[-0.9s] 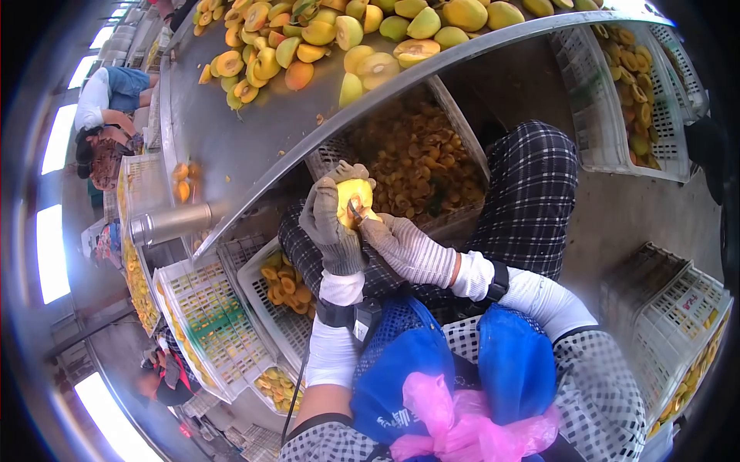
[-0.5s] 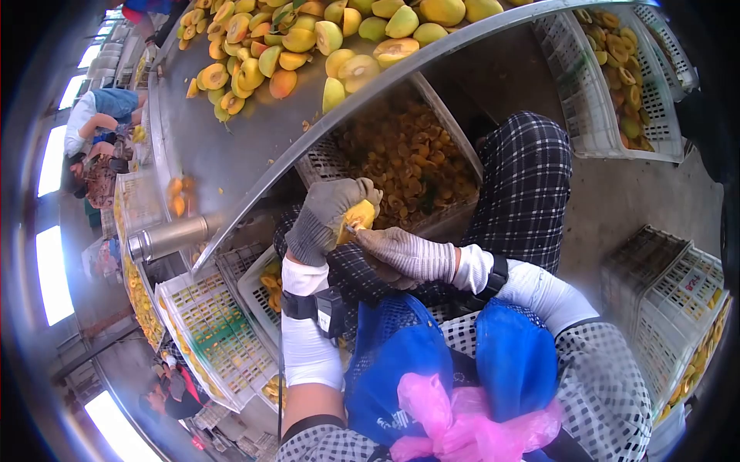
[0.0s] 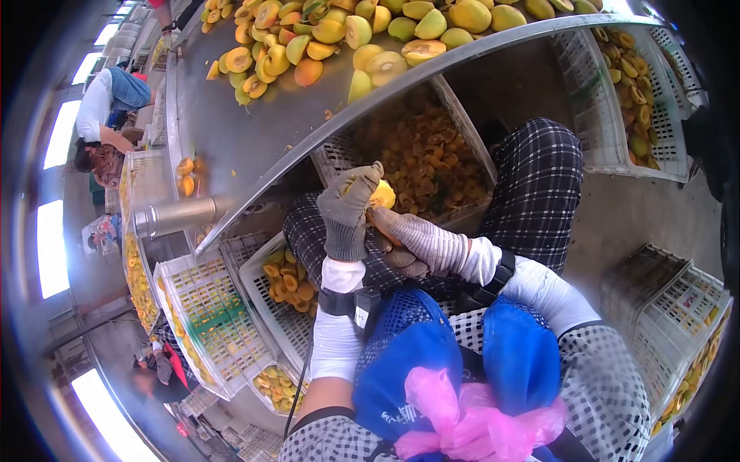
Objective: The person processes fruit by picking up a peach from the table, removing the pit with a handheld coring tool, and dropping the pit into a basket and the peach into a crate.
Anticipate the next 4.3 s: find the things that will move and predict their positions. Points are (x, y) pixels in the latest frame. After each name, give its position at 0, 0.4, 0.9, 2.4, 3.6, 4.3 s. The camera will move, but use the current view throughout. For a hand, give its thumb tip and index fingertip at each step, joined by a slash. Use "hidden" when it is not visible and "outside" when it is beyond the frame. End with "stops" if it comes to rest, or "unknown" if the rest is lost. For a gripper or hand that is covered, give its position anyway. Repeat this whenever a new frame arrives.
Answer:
handheld coring tool: (382, 222) (374, 231) (391, 220) (351, 210) (381, 186) (407, 144)
yellow peach half: (380, 195) (374, 203) (272, 278) hidden hidden hidden
orange-blushed peach half: (308, 72) (308, 72) (308, 72) (326, 198) hidden hidden
yellow-green peach half: (360, 87) (360, 87) (360, 87) (360, 87) (360, 87) (382, 173)
left hand: (372, 176)/(375, 173) (352, 181)/(366, 176) (262, 256)/(253, 255) (284, 180)/(316, 168) (330, 115)/(313, 104) (380, 195)/(364, 152)
right hand: (381, 205)/(387, 247) (368, 229)/(382, 264) (377, 232)/(398, 219) (351, 228)/(360, 221) (384, 181)/(387, 219) (401, 154)/(391, 174)

